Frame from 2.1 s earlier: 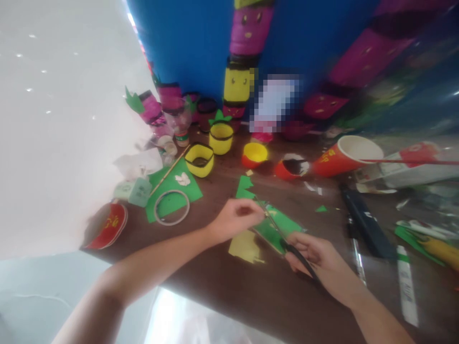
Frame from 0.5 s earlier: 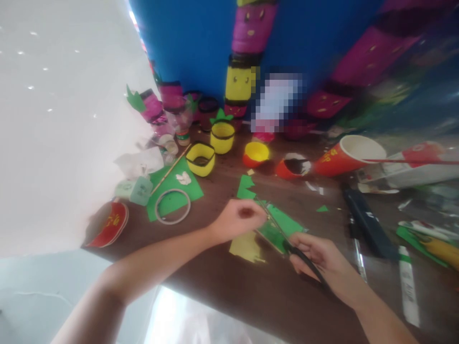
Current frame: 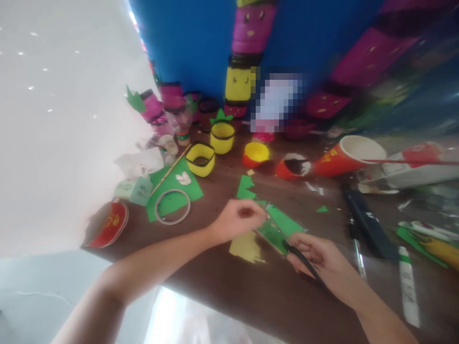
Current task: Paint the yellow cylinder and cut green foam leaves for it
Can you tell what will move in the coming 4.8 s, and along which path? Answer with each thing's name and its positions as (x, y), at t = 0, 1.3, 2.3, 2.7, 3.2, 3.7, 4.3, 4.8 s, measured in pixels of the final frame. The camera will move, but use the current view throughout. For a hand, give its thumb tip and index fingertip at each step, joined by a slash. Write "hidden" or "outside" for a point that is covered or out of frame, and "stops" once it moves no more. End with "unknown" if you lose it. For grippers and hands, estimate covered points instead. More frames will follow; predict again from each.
black-handled scissors: (290, 247) (290, 246) (334, 230) (347, 225) (411, 234) stops
left hand: (272, 219)/(264, 221) (269, 214)/(263, 218) (268, 227)/(267, 228) (263, 231)/(256, 233) (262, 235)/(257, 232) (263, 230)/(267, 228) (216, 173)/(214, 157) (223, 135)/(216, 98)

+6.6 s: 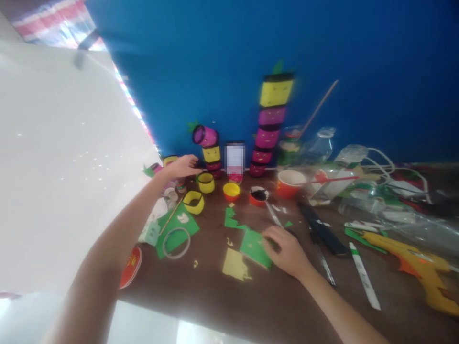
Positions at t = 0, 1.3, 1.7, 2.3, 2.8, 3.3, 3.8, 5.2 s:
yellow cylinder with green leaves: (206, 183) (212, 185) (213, 187) (213, 187) (219, 183) (256, 212) (274, 219) (270, 219)
yellow hot glue gun: (416, 263) (416, 263) (416, 263) (416, 263) (416, 263) (416, 263) (416, 263) (427, 269)
left hand: (203, 171)/(200, 162) (220, 176)/(213, 172) (220, 179)/(214, 173) (221, 191)/(214, 169) (224, 190)/(219, 161) (262, 219)/(264, 191) (296, 219)/(297, 189) (254, 201)/(254, 206)
right hand: (265, 239)/(263, 241) (266, 239)/(264, 244) (265, 240)/(265, 244) (265, 240)/(265, 245) (262, 249)/(261, 244) (284, 236)/(286, 228) (327, 250)/(327, 240) (401, 271)/(429, 285)

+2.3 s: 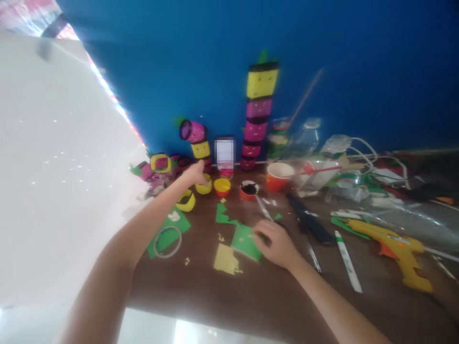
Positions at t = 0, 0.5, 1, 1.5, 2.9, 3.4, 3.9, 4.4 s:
yellow cylinder with green leaves: (204, 183) (207, 179) (245, 206) (261, 213) stops
yellow hot glue gun: (396, 247) (396, 247) (396, 247) (396, 247) (405, 251) (363, 256) (318, 247) (300, 250)
left hand: (210, 187)/(204, 165) (212, 186)/(207, 157) (250, 213)/(252, 185) (281, 212)/(283, 181) (242, 196)/(243, 200) (242, 205)/(237, 211) (243, 210)/(236, 215) (241, 214)/(232, 216)
right hand: (255, 234)/(254, 238) (252, 242)/(251, 237) (273, 228)/(276, 220) (313, 239)/(313, 230) (380, 255)/(405, 265) (338, 268)/(355, 273) (298, 258)/(317, 260) (278, 255)/(299, 265)

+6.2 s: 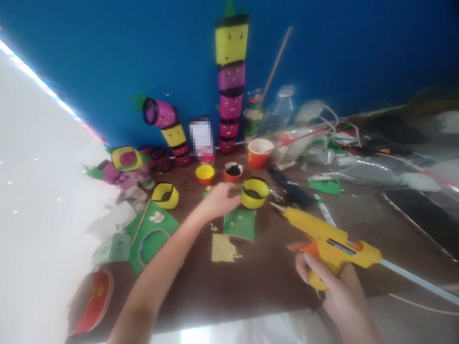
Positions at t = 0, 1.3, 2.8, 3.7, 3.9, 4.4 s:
yellow hot glue gun: (331, 245) (281, 233) (277, 233) (328, 245) (332, 247) (331, 248)
right hand: (301, 248)/(297, 248) (262, 229)/(263, 238) (258, 231)/(263, 242) (300, 236)/(299, 242) (302, 237)/(301, 242) (301, 239)/(300, 246)

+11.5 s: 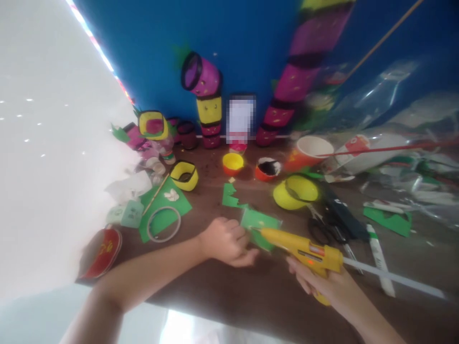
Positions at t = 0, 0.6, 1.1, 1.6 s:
left hand: (258, 252)/(248, 235) (258, 251)/(244, 239) (258, 251)/(240, 242) (257, 251)/(238, 243)

